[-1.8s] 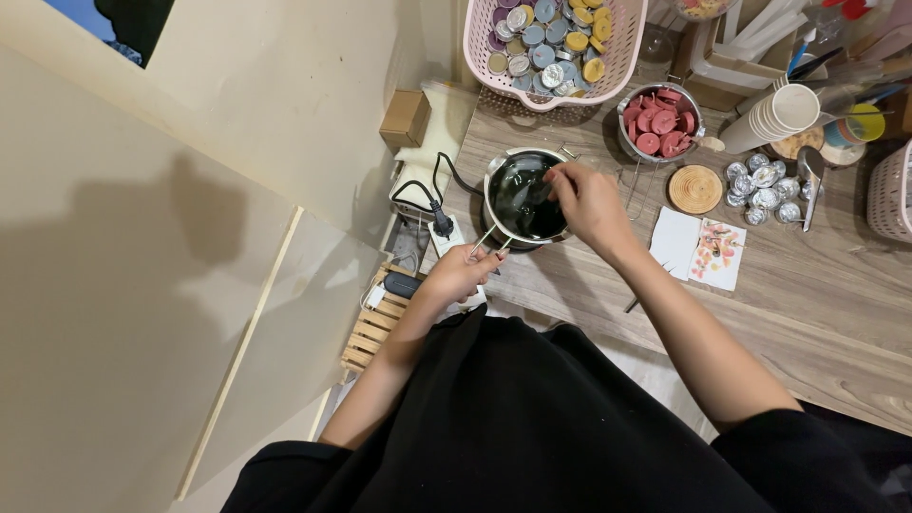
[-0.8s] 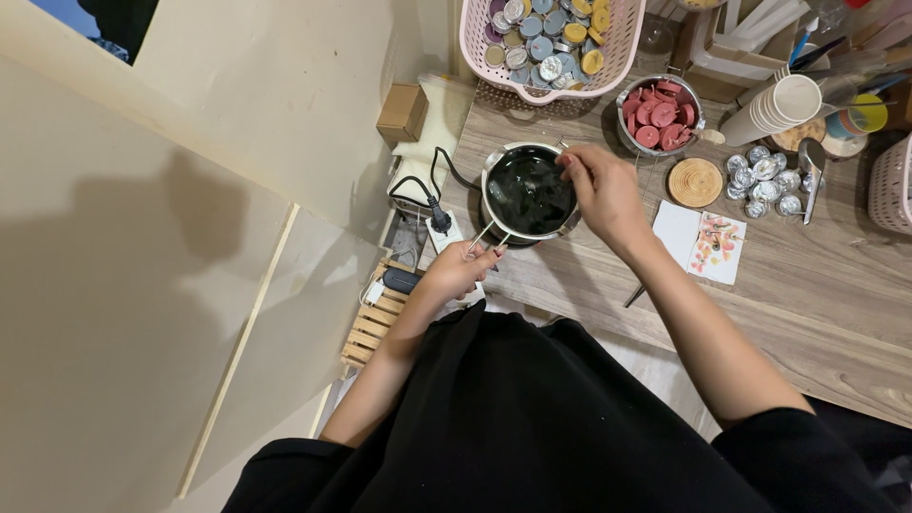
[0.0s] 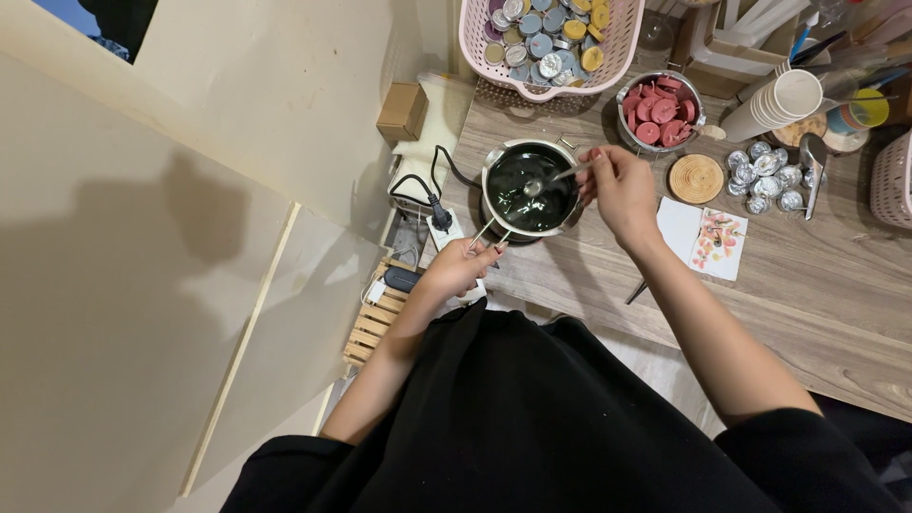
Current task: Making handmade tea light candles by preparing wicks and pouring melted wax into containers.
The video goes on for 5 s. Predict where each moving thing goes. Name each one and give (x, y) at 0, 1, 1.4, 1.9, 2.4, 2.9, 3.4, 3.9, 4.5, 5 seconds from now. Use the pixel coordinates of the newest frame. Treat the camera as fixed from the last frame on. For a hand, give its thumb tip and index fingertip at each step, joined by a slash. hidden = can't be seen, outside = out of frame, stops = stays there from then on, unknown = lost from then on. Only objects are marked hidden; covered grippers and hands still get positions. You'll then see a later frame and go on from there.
metal stirring spoon: (557, 177) (557, 178) (534, 176) (539, 188) (554, 188) (554, 168) (545, 167) (536, 180) (542, 186) (564, 181)
right hand: (597, 151)/(581, 162) (567, 161)/(565, 165) (546, 161)/(539, 158) (556, 177)/(548, 180) (566, 170)/(561, 176) (566, 154)/(566, 156) (551, 151)/(550, 151) (550, 171)/(543, 166) (556, 174)/(547, 177) (579, 168)/(572, 176)

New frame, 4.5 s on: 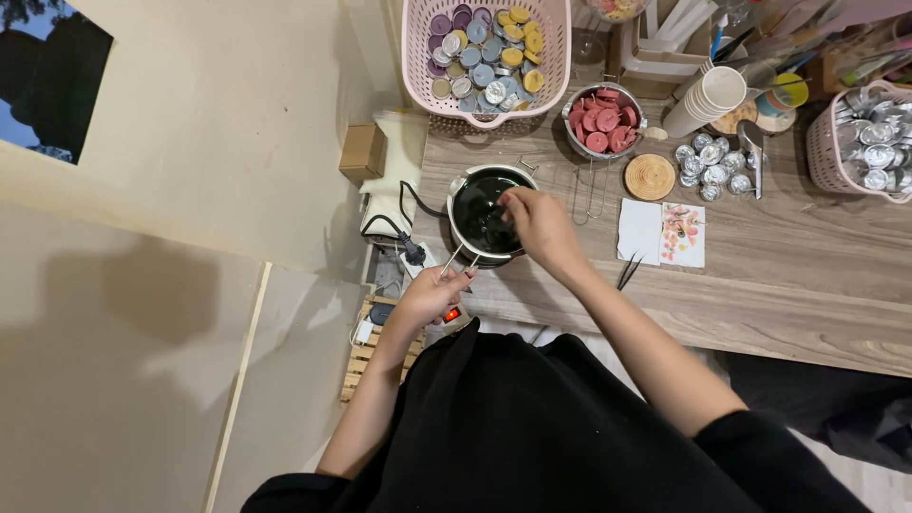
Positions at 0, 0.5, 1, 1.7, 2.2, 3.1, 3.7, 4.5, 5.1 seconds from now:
metal stirring spoon: (499, 212) (518, 203) (517, 192) (529, 197) (501, 214) (514, 218) (526, 205) (516, 195) (536, 211)
steel melting pot of dark green wax: (492, 211) (493, 212) (495, 212) (494, 212) (492, 214) (496, 212) (505, 204) (513, 202) (506, 207)
right hand: (509, 199)/(501, 203) (530, 190)/(525, 197) (526, 182)/(525, 182) (544, 182)/(538, 180) (519, 199)/(510, 205) (524, 207)/(520, 203) (538, 200)/(532, 198) (523, 193)/(523, 188) (560, 223)/(555, 212)

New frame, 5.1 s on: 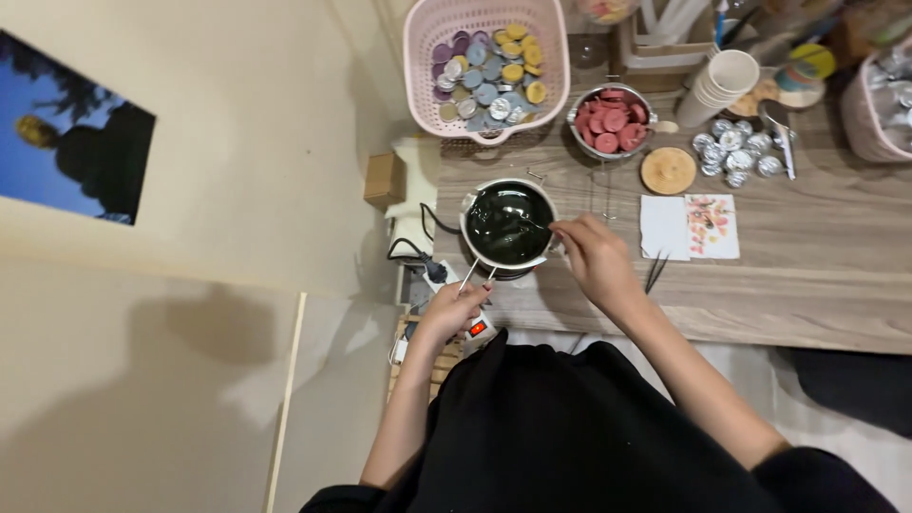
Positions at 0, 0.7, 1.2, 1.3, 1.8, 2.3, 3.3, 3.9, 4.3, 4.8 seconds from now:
metal stirring spoon: (536, 225) (546, 226) (537, 240) (539, 241) (537, 249) (537, 224) (526, 226) (503, 254) (490, 266) (491, 265)
left hand: (490, 285)/(479, 305) (487, 297)/(477, 302) (483, 302)/(458, 276) (485, 305)/(451, 275) (444, 283)/(405, 262) (481, 299)/(453, 275) (486, 322)/(460, 290) (496, 328)/(467, 293) (496, 332)/(468, 299) (499, 333)/(473, 304)
right hand: (562, 234)/(555, 224) (575, 241)/(568, 228) (550, 247)/(548, 239) (553, 245)/(551, 238) (559, 257)/(556, 250) (547, 215)/(547, 211) (547, 220)/(546, 221) (498, 282)/(505, 276) (482, 292)/(492, 288) (478, 302)/(486, 295)

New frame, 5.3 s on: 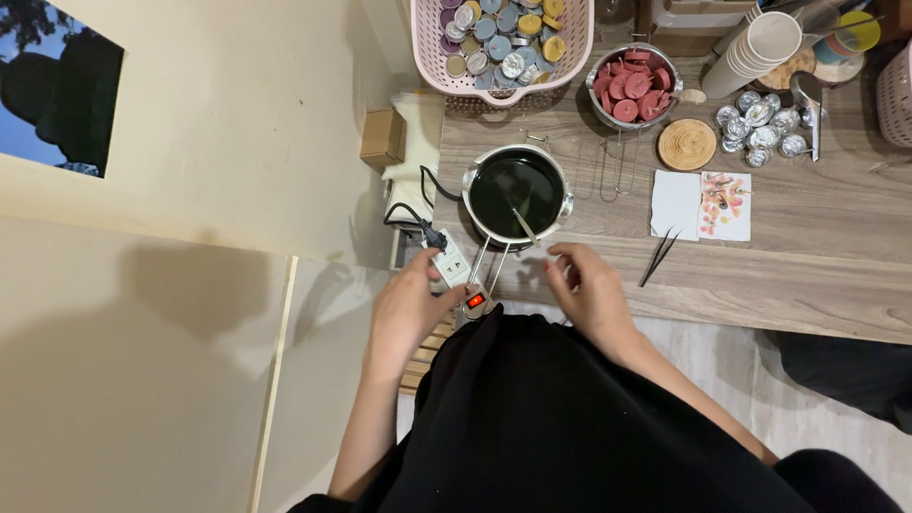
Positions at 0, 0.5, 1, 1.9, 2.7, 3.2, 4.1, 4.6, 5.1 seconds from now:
metal stirring spoon: (522, 222) (525, 221) (511, 205) (535, 198) (541, 194) (526, 200) (551, 195) (544, 216) (536, 224)
left hand: (468, 296)/(433, 252) (481, 283)/(452, 247) (490, 291)/(454, 250) (512, 265)/(505, 276) stops
right hand: (548, 268)/(551, 251) (536, 253)/(536, 237) (515, 211)/(515, 201) (557, 188)/(548, 187) (574, 179)/(563, 182) (536, 200)/(531, 191) (567, 192)/(562, 184) (562, 209)/(551, 211) (573, 214)/(557, 216)

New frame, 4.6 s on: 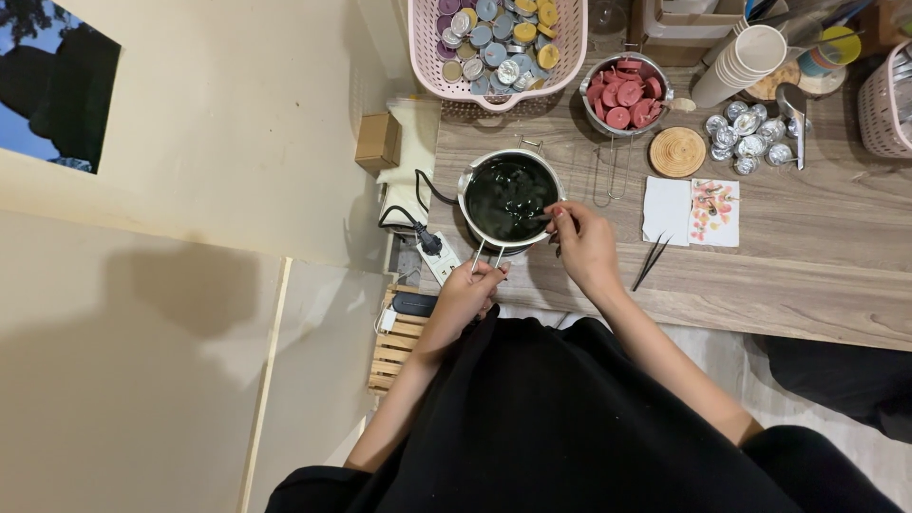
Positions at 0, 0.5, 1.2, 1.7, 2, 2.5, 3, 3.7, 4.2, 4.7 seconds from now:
metal stirring spoon: (539, 218) (531, 227) (534, 229) (533, 229) (531, 230) (551, 192) (535, 221) (544, 202) (514, 205) (522, 215)
right hand: (557, 211)/(546, 213) (568, 217)/(552, 218) (572, 222)/(557, 223) (570, 221)/(555, 223) (569, 224)/(554, 224) (568, 197)/(563, 184) (564, 216)/(554, 210) (567, 203)/(558, 194) (538, 221)/(534, 209) (549, 214)/(541, 210)

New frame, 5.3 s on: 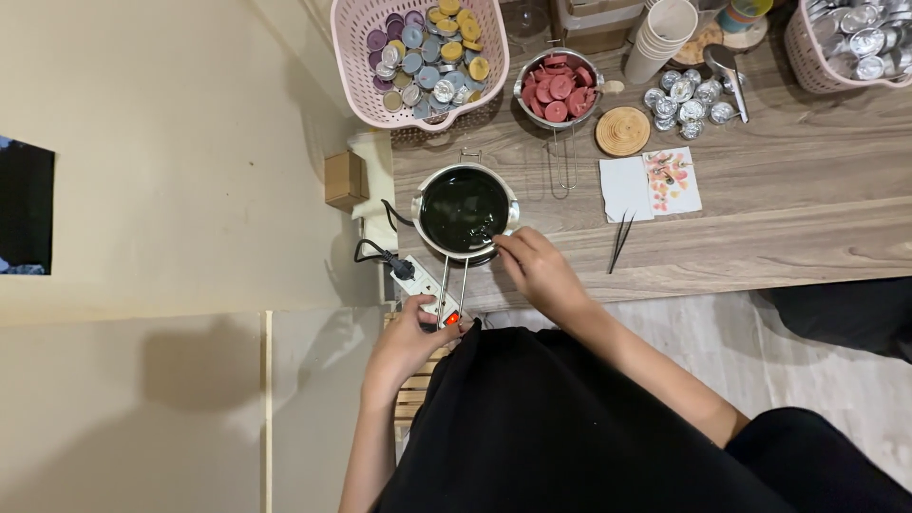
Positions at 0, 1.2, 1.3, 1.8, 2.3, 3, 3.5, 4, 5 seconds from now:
metal stirring spoon: (486, 239) (453, 240) stops
paper square with pink wax spots and wicks: (671, 181) (671, 181) (671, 181) (671, 181) (691, 186) (735, 172) stops
left hand: (460, 329)/(429, 301) (564, 267)/(583, 291) (641, 285)/(634, 295) (600, 241)/(595, 237) (639, 213)/(627, 207) (687, 193)/(674, 173) (689, 177)/(691, 156) stops
right hand: (502, 255)/(498, 237) (666, 231)/(648, 263) (689, 230)/(659, 267) (697, 201)/(702, 199) (700, 198)/(702, 200) (717, 171)/(717, 165) (711, 167)/(710, 156) (707, 172)/(708, 161) (709, 166)/(715, 162)

